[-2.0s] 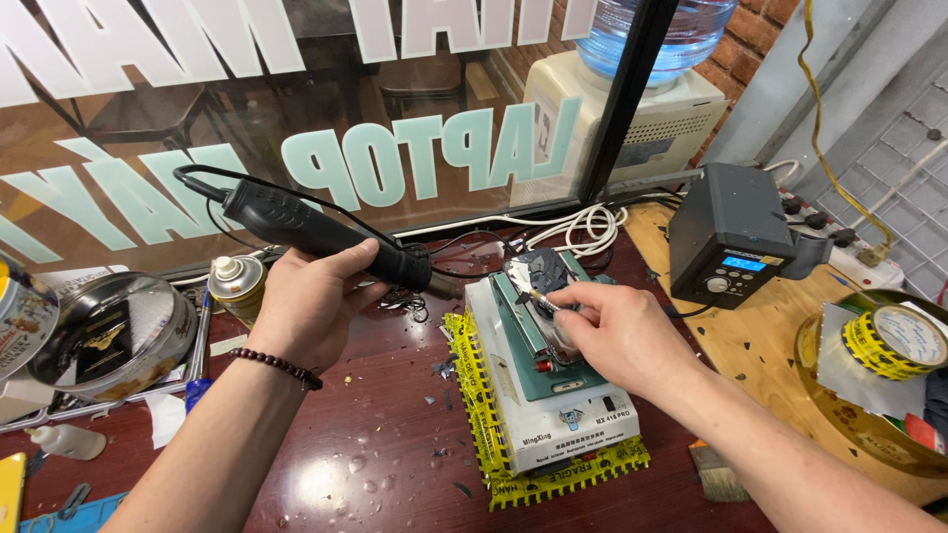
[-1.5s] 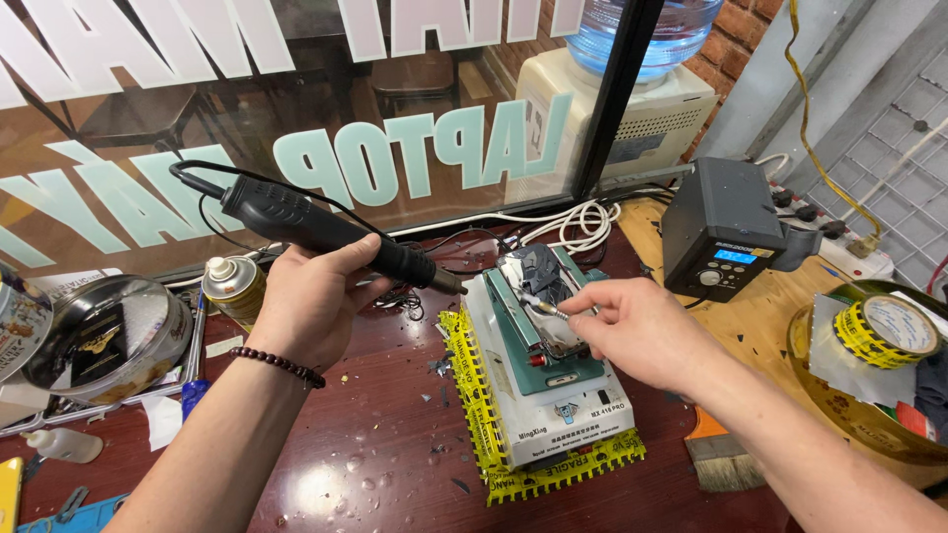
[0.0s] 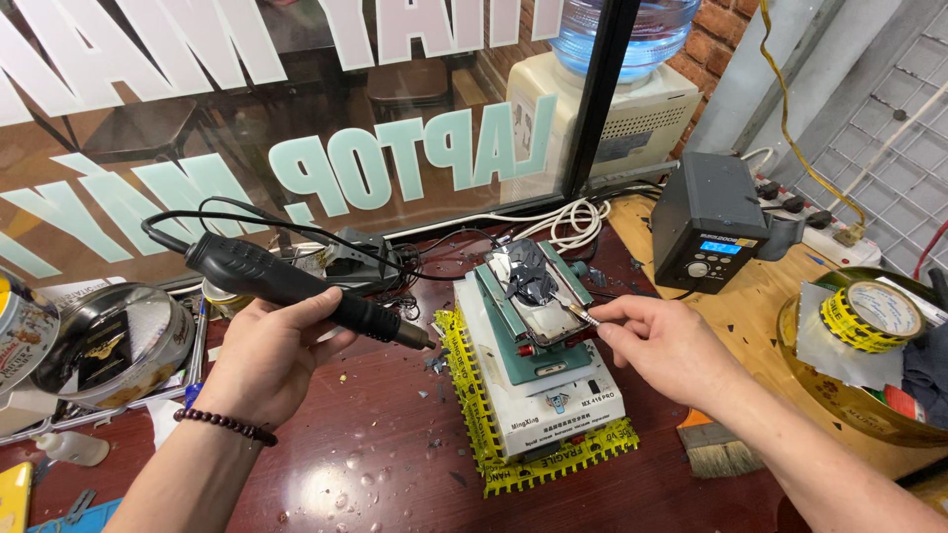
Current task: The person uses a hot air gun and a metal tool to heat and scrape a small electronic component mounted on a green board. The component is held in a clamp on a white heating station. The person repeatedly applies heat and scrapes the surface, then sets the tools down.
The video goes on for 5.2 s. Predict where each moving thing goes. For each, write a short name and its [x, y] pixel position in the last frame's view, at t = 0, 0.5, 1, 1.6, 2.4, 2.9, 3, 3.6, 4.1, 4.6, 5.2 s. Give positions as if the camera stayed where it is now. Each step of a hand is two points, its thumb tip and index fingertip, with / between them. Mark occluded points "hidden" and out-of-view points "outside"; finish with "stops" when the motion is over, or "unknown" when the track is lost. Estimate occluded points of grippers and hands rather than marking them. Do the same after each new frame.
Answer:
black hot air gun: [296, 290] [325, 279] [330, 273] [339, 264] [413, 190] [411, 188] [414, 187] [420, 181] [391, 184] [301, 239] [282, 282]
thin metal scraping tool: [585, 317] [584, 326] [576, 320] [576, 307] [580, 307] [583, 308] [583, 307] [588, 306] [577, 271] [583, 273] [584, 277]
left hand: [326, 292]/[322, 287] [355, 282]/[352, 276] [360, 275]/[359, 267] [366, 265]/[366, 258] [450, 197]/[443, 195] [448, 194]/[441, 192] [450, 193]/[443, 191] [457, 188]/[447, 187] [425, 187]/[415, 183] [336, 245]/[333, 240] [312, 285]/[310, 283]
right hand: [602, 333]/[590, 323] [600, 338]/[582, 325] [593, 335]/[585, 319] [593, 317]/[578, 308] [602, 314]/[582, 308] [605, 316]/[586, 310] [607, 315]/[585, 309] [610, 310]/[587, 300] [595, 276]/[577, 271] [598, 284]/[591, 279] [600, 290]/[593, 284]

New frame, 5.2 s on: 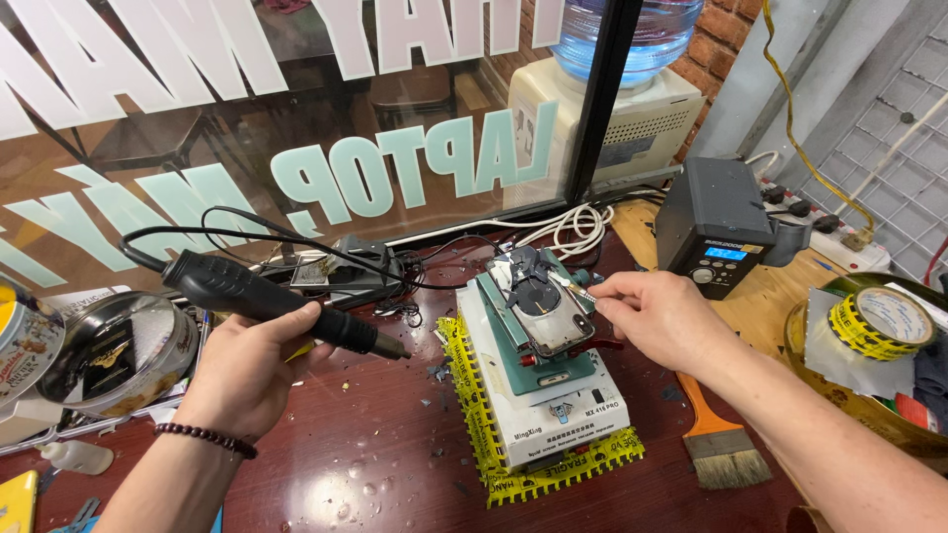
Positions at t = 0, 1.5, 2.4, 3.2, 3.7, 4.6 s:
black hot air gun: [275, 303] [467, 180] [432, 178] [483, 210] [552, 201] [710, 245]
thin metal scraping tool: [585, 295] [622, 262] [640, 246] [634, 257] [709, 249] [838, 284]
left hand: [306, 306]/[305, 303] [497, 186]/[487, 184] [461, 184]/[450, 183] [516, 214]/[497, 208] [586, 198]/[570, 196] [745, 245]/[720, 241]
right hand: [601, 308]/[594, 301] [642, 267]/[632, 260] [626, 256]/[625, 254] [637, 263]/[641, 287] [709, 255]/[710, 278] [873, 298]/[843, 282]

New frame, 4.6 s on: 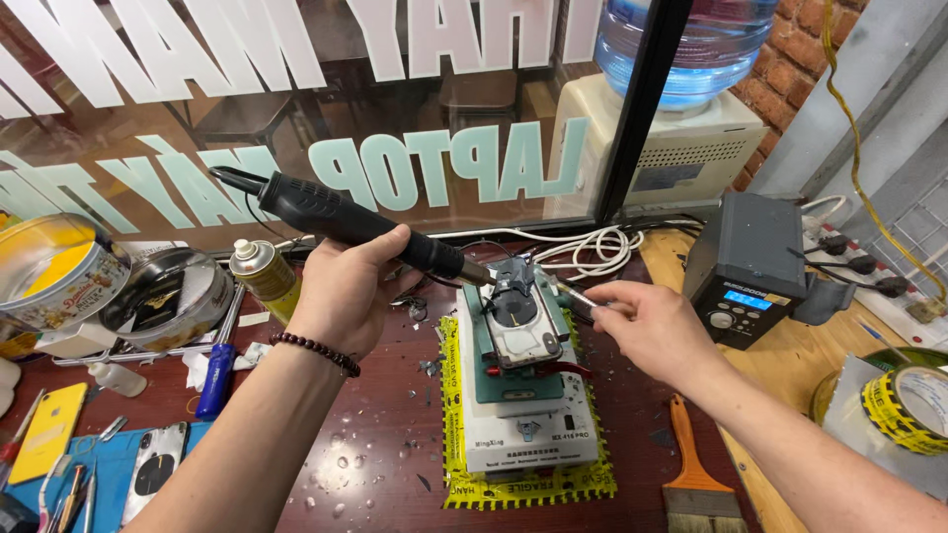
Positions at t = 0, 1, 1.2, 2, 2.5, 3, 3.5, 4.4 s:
black hot air gun: [364, 228] [355, 177] [352, 176] [357, 172] [346, 174] [343, 175] [274, 192] [248, 220]
thin metal scraping tool: [581, 298] [515, 261] [514, 260] [509, 263] [519, 269] [512, 260] [524, 256] [508, 244]
left hand: [401, 233]/[390, 228] [382, 181]/[379, 183] [380, 182]/[377, 183] [385, 182]/[378, 182] [376, 182]/[369, 179] [372, 182]/[368, 181] [306, 198]/[303, 194] [279, 224]/[281, 217]
right hand: [602, 315]/[593, 297] [536, 266]/[532, 260] [531, 264]/[527, 257] [527, 271]/[524, 265] [536, 279]/[527, 277] [526, 269]/[517, 266] [539, 264]/[535, 259] [520, 252]/[519, 246]

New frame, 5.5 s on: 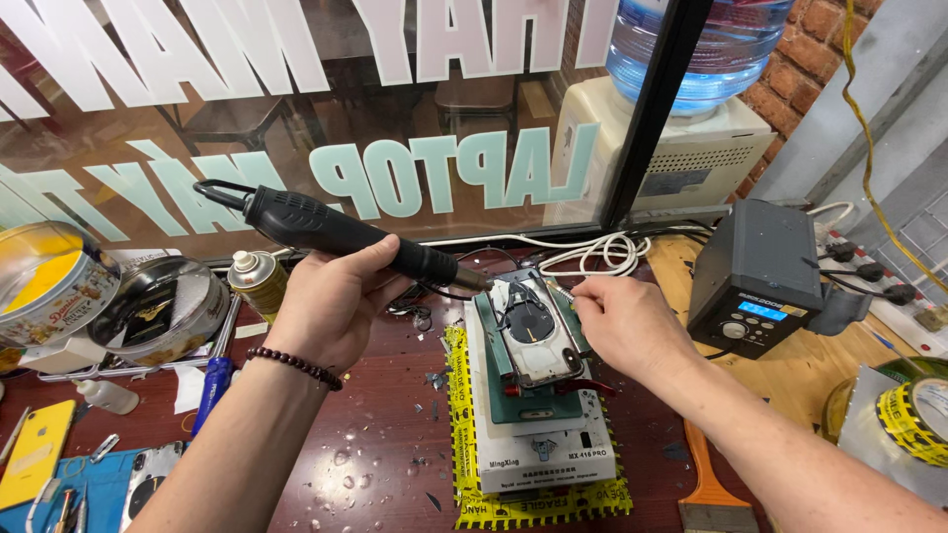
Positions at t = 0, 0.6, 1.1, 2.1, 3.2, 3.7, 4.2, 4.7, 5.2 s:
black hot air gun: [357, 240] [332, 248] [409, 211] [352, 231] [376, 227] [409, 217] [394, 219] [384, 221] [401, 218]
thin metal scraping tool: [567, 295] [565, 309] [555, 312] [566, 303] [563, 290] [566, 290] [563, 279] [566, 289] [557, 282]
left hand: [387, 241]/[385, 238] [364, 247]/[360, 240] [439, 215]/[432, 211] [387, 230]/[382, 224] [406, 228]/[396, 222] [437, 220]/[427, 215] [425, 222]/[413, 215] [414, 223]/[403, 216] [429, 221]/[417, 216]
right hand: [575, 299]/[571, 295] [569, 322]/[564, 314] [559, 328]/[555, 321] [586, 310]/[581, 305] [576, 299]/[570, 289] [582, 299]/[569, 291] [582, 289]/[571, 282] [580, 297]/[570, 287] [577, 289]/[564, 284]

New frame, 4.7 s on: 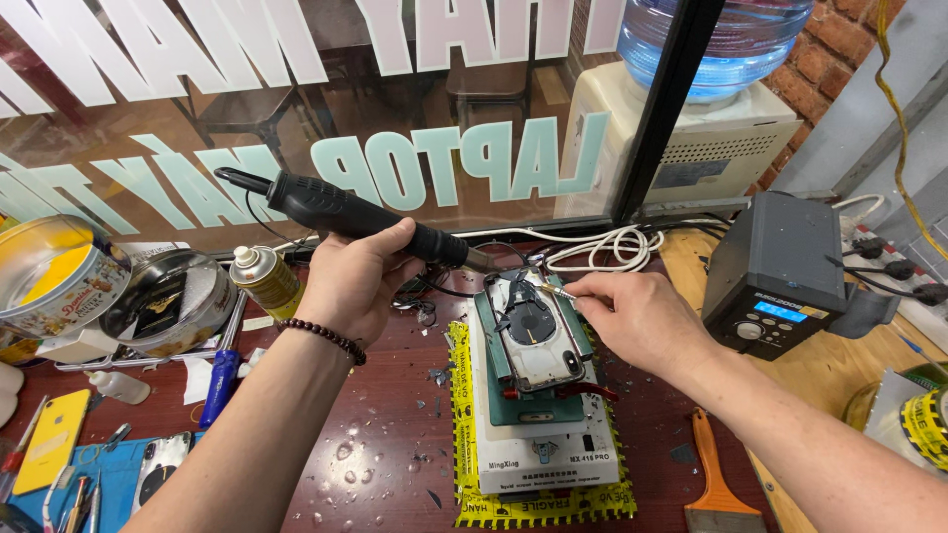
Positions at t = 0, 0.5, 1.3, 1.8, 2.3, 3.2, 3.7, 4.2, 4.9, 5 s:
black hot air gun: [372, 222] [390, 219] [364, 232] [363, 232] [368, 228] [383, 231] [394, 227] [367, 233] stops
thin metal scraping tool: [563, 293] [556, 283] [559, 283] [559, 282] [561, 258] [583, 274] [581, 277] [583, 272] [562, 284] [555, 276]
left hand: [403, 224]/[392, 216] [419, 222]/[408, 216] [394, 234]/[387, 229] [392, 232]/[386, 227] [399, 230]/[390, 224] [414, 233]/[406, 227] [427, 230]/[425, 231] [398, 233]/[393, 227] stops
right hand: [577, 302]/[567, 291] [576, 292]/[564, 285] [576, 289]/[564, 282] [581, 289]/[566, 277] [579, 271]/[563, 261] [601, 276]/[587, 267] [606, 277]/[587, 271] [599, 270]/[582, 261] [585, 285]/[569, 274] [576, 281]/[562, 269]

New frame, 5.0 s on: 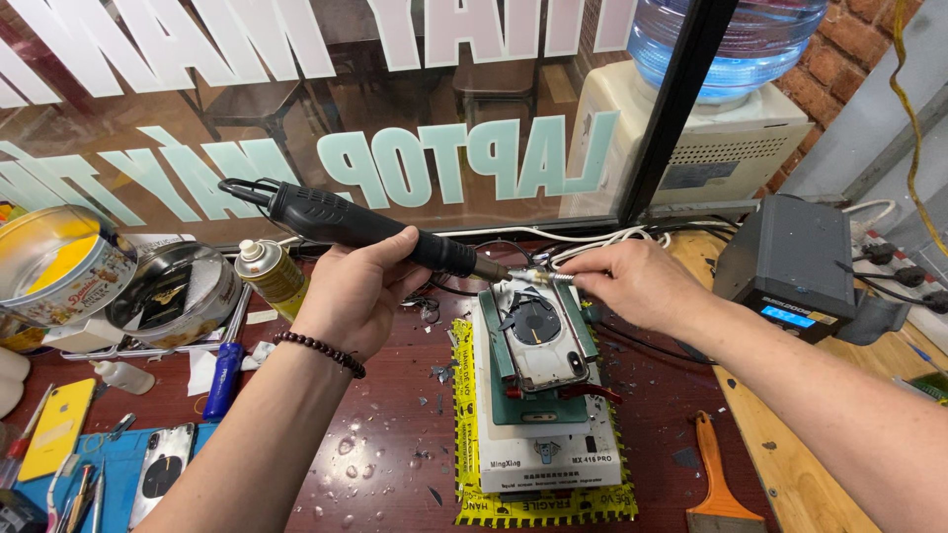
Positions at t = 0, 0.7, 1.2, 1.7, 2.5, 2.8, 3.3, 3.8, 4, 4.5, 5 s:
black hot air gun: [376, 232] [391, 238] [378, 239] [399, 241] [366, 245] [378, 246] [362, 248] [348, 243] [304, 258] [313, 306] [333, 338]
thin metal scraping tool: [557, 277] [585, 286] [595, 288] [574, 290] [570, 294] [561, 299] [578, 295] [576, 276] [605, 277] [639, 302] [647, 347]
left hand: [404, 234]/[399, 229] [420, 241]/[420, 240] [407, 237]/[412, 246] [427, 242]/[426, 243] [395, 246]/[392, 242] [409, 246]/[404, 242] [389, 249]/[387, 245] [379, 241]/[376, 239] [331, 256]/[329, 254] [339, 303]/[334, 299] [356, 340]/[348, 333]
right hand: [578, 283]/[564, 271] [607, 291]/[594, 280] [618, 295]/[602, 284] [593, 295]/[579, 288] [592, 298]/[586, 290] [586, 300]/[578, 294] [592, 301]/[588, 294] [584, 287]/[590, 287] [619, 287]/[625, 278] [653, 323]/[656, 316] [656, 368]/[661, 361]

